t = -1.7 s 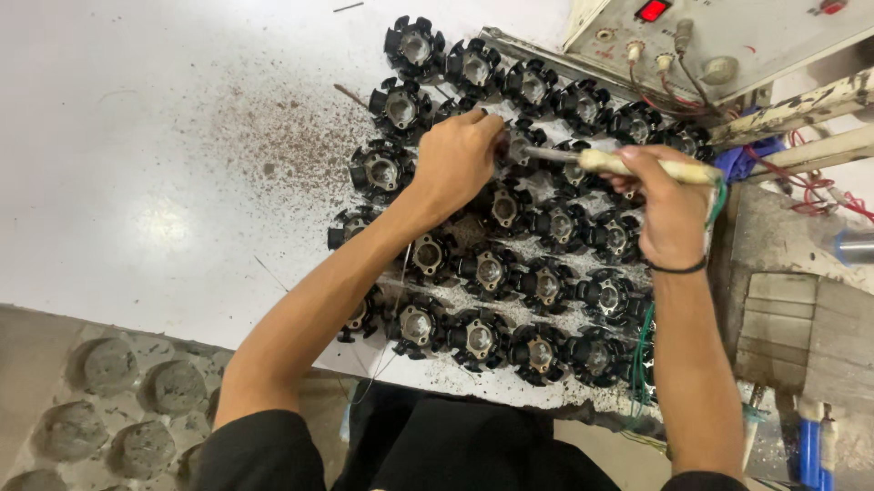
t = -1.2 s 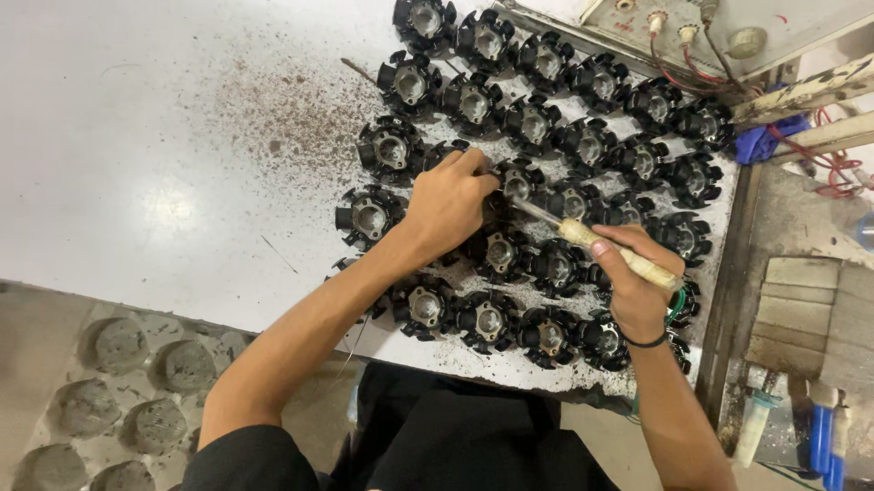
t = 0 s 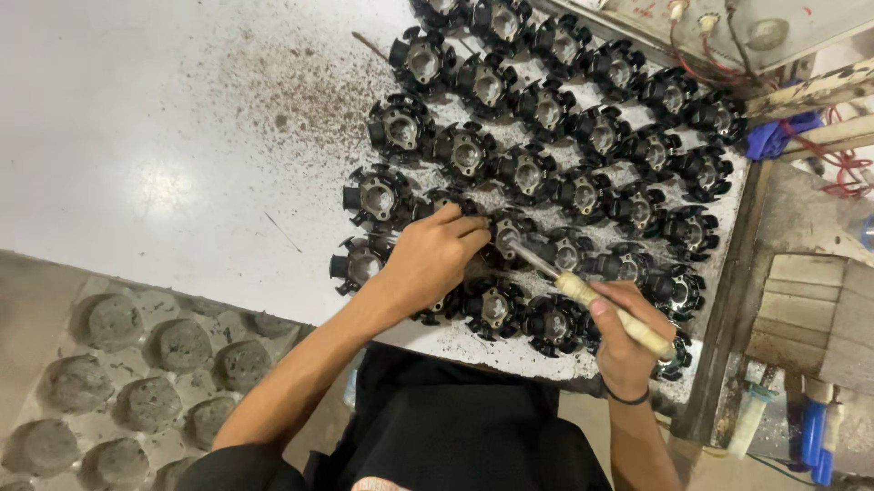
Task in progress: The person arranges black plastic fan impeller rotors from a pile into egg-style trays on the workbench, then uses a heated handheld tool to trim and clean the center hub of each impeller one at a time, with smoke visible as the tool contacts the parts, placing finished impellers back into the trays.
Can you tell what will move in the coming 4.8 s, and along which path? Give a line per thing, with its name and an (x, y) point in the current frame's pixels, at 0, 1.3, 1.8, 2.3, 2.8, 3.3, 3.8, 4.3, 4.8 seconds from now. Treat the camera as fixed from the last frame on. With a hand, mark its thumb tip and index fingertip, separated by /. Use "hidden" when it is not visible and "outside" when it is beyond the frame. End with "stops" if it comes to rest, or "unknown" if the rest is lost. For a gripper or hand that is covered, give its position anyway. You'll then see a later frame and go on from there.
cream-handled soldering iron with green cord: (587, 295) (606, 322) (566, 401) (574, 392) (585, 387) (522, 364) (516, 375) (508, 380) (504, 378)
thin solder wire: hidden hidden (359, 337) (365, 347) (346, 347) (325, 346) (304, 346) (316, 342) (317, 320)
left hand: (465, 250)/(483, 238) (426, 266)/(444, 251) (450, 342)/(470, 320) (457, 351)/(475, 324) (449, 336)/(466, 317) (381, 322)/(401, 297) (393, 339)/(409, 306) (400, 337)/(417, 307) (401, 331)/(413, 305)
right hand: (598, 300)/(599, 285) (622, 324)/(613, 317) (564, 404)/(574, 383) (569, 384)/(579, 366) (585, 384)/(591, 363) (527, 376)/(532, 351) (513, 380)/(519, 354) (501, 379)/(510, 354) (501, 379)/(507, 357)

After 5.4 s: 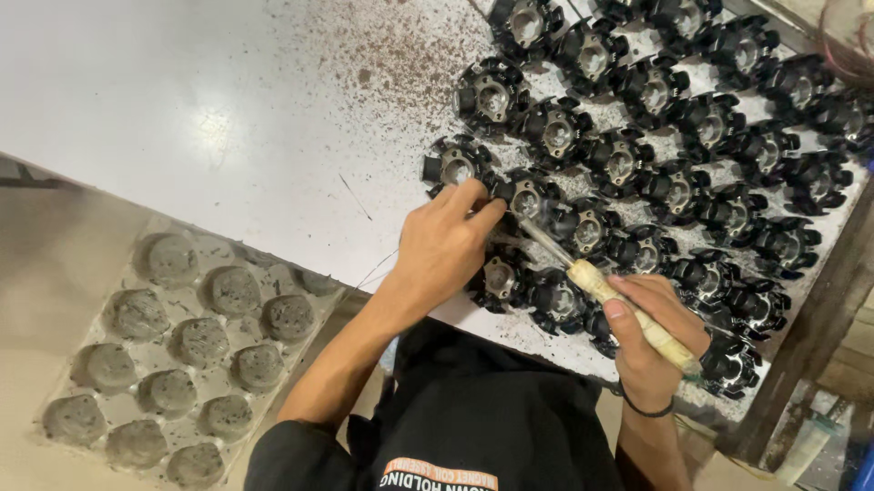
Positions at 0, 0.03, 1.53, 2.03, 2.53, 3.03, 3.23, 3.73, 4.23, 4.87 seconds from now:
cream-handled soldering iron with green cord: (601, 289) (600, 288) (600, 364) (592, 362) (638, 296) (657, 202) (654, 204) (659, 183) (650, 188) (702, 110)
thin solder wire: (380, 265) (379, 265) (389, 389) (367, 305) (246, 329) (377, 184) (382, 191) (387, 194) (390, 196) (410, 209)
left hand: (475, 227)/(497, 206) (476, 230)/(497, 208) (435, 297)/(459, 272) (460, 313)/(476, 289) (247, 276)/(261, 261) (513, 141)/(524, 130) (512, 146)/(521, 141) (523, 156)/(533, 142) (525, 156)/(536, 142) outside
right hand: (609, 299)/(620, 281) (608, 298)/(619, 281) (604, 372)/(610, 347) (589, 358)/(596, 337) (675, 285)/(651, 279) (667, 206)/(673, 190) (662, 207)/(664, 193) (664, 177)/(667, 176) (655, 180)/(660, 176) (708, 112)/(717, 93)

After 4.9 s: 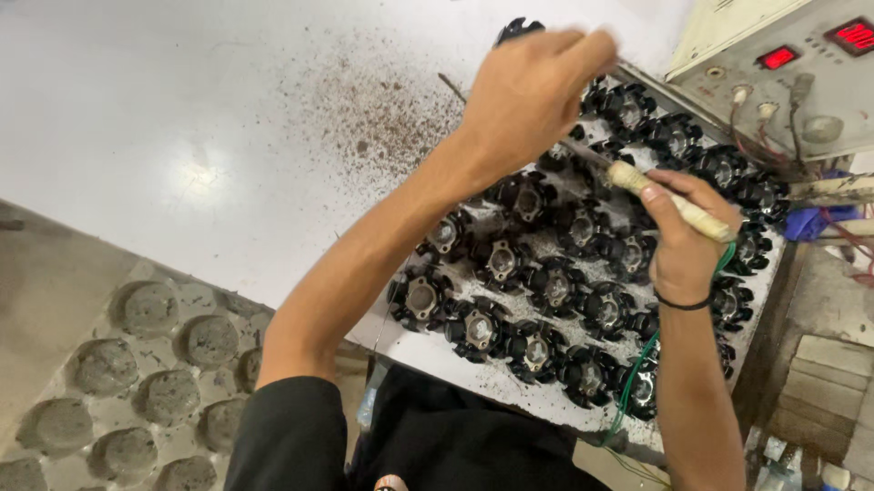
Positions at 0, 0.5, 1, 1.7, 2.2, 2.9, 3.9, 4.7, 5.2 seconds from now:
cream-handled soldering iron with green cord: (645, 190) (630, 193) (635, 176) (637, 165) (656, 140) (658, 128) (695, 123) outside (799, 485)
thin solder wire: (395, 263) (408, 272) (409, 276) (408, 273) (417, 259) (429, 242) (436, 217) hidden hidden
left hand: (588, 67)/(605, 56) (525, 149)/(527, 144) (529, 153)/(536, 145) (536, 138)/(539, 135) unknown
right hand: (649, 191)/(655, 177) (637, 197)/(644, 184) (642, 169)/(646, 165) (650, 159)/(653, 159) (662, 146)/(667, 135) (660, 124)/(663, 121) (704, 120)/(708, 120) outside (718, 465)/(737, 474)

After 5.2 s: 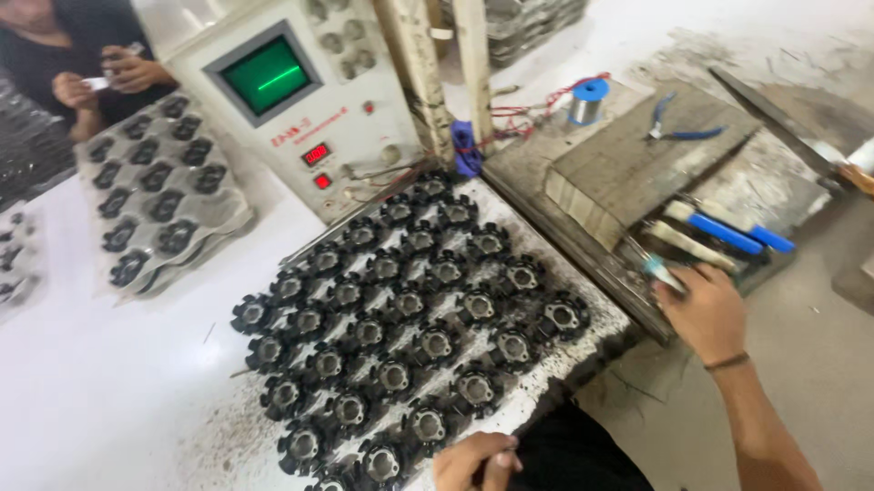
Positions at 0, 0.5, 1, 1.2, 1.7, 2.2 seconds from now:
white soldering iron with teal collar and yellow cord: (661, 273) (531, 354) (409, 384) (364, 343) (296, 291) (286, 287)
thin solder wire: hidden hidden hidden hidden (333, 490) outside
left hand: (502, 444)/(508, 438) (533, 380)/(541, 375) (419, 402)/(428, 394) (262, 423)/(271, 413) (254, 340)/(250, 332) (256, 341)/(252, 326)
right hand: (658, 289)/(673, 276) (566, 372)/(563, 343) (440, 387)/(418, 350) (384, 348)/(368, 332) (314, 290)/(304, 284) (303, 282)/(294, 278)

